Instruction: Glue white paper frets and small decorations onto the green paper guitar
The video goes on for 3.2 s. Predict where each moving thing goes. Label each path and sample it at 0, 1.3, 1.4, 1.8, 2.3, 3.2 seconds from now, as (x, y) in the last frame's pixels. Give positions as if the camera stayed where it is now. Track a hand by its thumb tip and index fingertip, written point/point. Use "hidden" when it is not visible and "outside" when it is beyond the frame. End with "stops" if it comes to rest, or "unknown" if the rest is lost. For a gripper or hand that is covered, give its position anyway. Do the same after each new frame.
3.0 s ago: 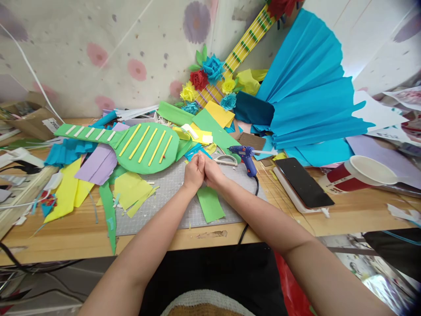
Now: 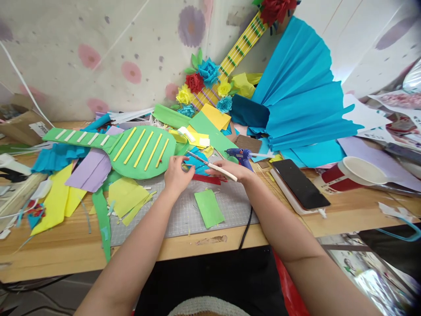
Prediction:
right hand: (206, 174)/(217, 175) (202, 172)/(209, 165) (201, 174)/(208, 166) (199, 175)/(207, 169) (201, 170)/(212, 171) (198, 173)/(209, 172)

